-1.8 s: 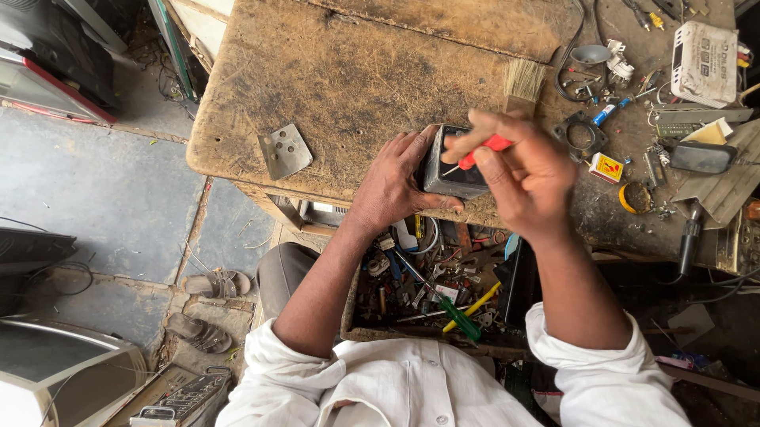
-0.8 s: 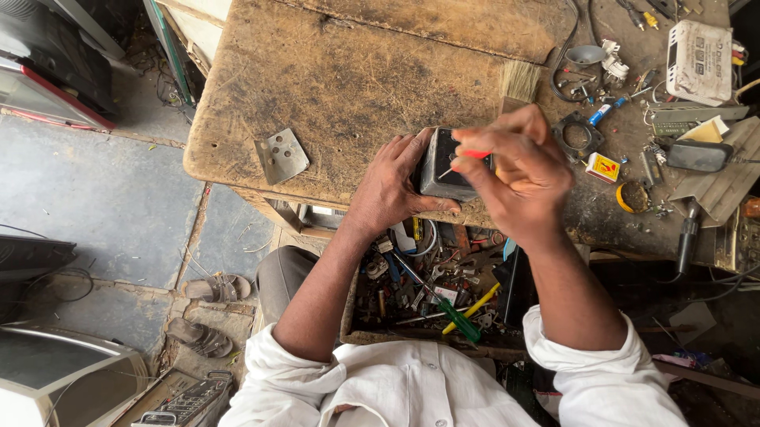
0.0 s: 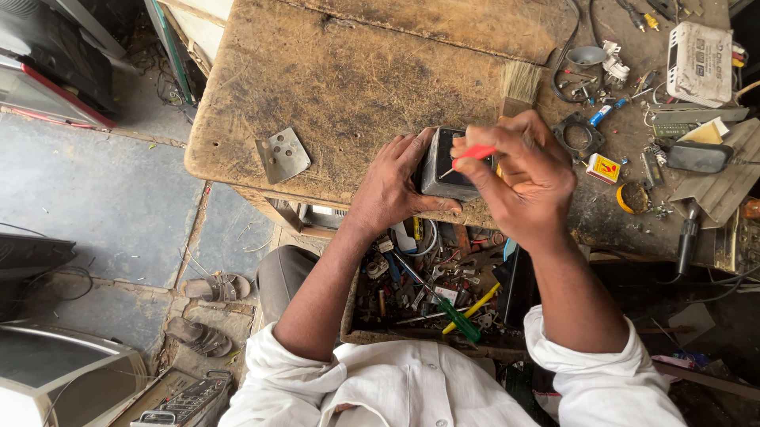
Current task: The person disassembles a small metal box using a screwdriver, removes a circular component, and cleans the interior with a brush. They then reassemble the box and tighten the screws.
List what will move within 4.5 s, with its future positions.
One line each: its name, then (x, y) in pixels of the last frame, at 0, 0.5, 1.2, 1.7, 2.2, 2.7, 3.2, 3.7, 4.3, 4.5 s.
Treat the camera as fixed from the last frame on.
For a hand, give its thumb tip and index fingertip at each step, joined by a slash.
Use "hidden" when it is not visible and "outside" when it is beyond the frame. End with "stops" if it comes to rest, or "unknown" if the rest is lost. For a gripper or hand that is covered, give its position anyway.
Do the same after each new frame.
red-handled screwdriver: (468, 157) (465, 160) (475, 150) (475, 171) (511, 159) (604, 147) (504, 108) (478, 106) (456, 98) (462, 103)
right hand: (459, 160)/(471, 124) (456, 166)/(464, 134) (475, 161)/(492, 112) (450, 175)/(458, 163) (497, 160)/(506, 155) (586, 149)/(592, 140) (498, 105)/(521, 66) (468, 109)/(486, 70) (455, 102)/(454, 61) (459, 94)/(460, 64)

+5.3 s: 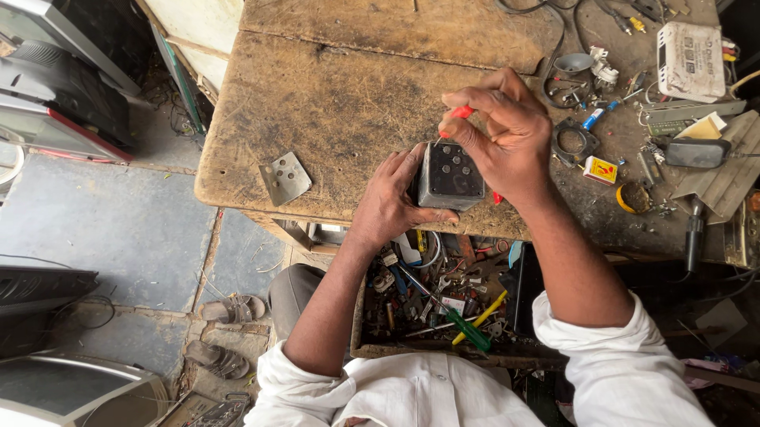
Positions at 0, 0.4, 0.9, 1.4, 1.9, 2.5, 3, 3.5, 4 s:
red-handled screwdriver: (451, 123) (453, 113) (457, 113) (462, 113) (479, 121) (483, 140) (568, 162) (474, 158) (480, 153)
right hand: (449, 116)/(447, 94) (454, 111)/(448, 87) (453, 118)/(458, 79) (461, 119)/(471, 73) (464, 126)/(463, 111) (463, 138)/(468, 134) (536, 166)/(549, 141) (453, 212)/(451, 137) (457, 211)/(455, 139)

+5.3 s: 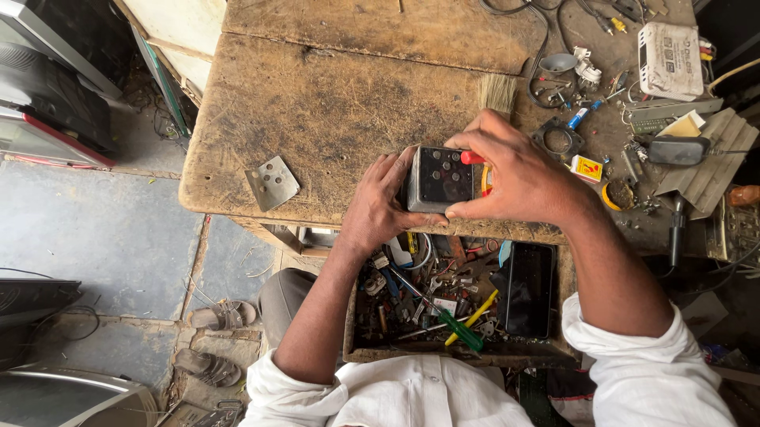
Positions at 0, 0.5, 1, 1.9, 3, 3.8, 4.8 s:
red-handled screwdriver: (471, 158) (489, 200) (488, 229) (494, 234) (487, 225) (475, 227) (485, 204)
small dark metal box: (441, 179) (428, 188) (426, 199) (426, 199) (427, 200) stops
left hand: (442, 230)/(411, 144) (430, 212)/(416, 171) (417, 210)/(431, 198) (423, 213)/(430, 195) (424, 217)/(425, 198) (431, 216)/(423, 189) (437, 239)/(451, 167)
right hand: (455, 218)/(450, 146) (465, 225)/(465, 163) (466, 232)/(464, 187) (466, 236)/(465, 197) (429, 245)/(478, 203) (422, 241)/(473, 196) (445, 236)/(469, 181)

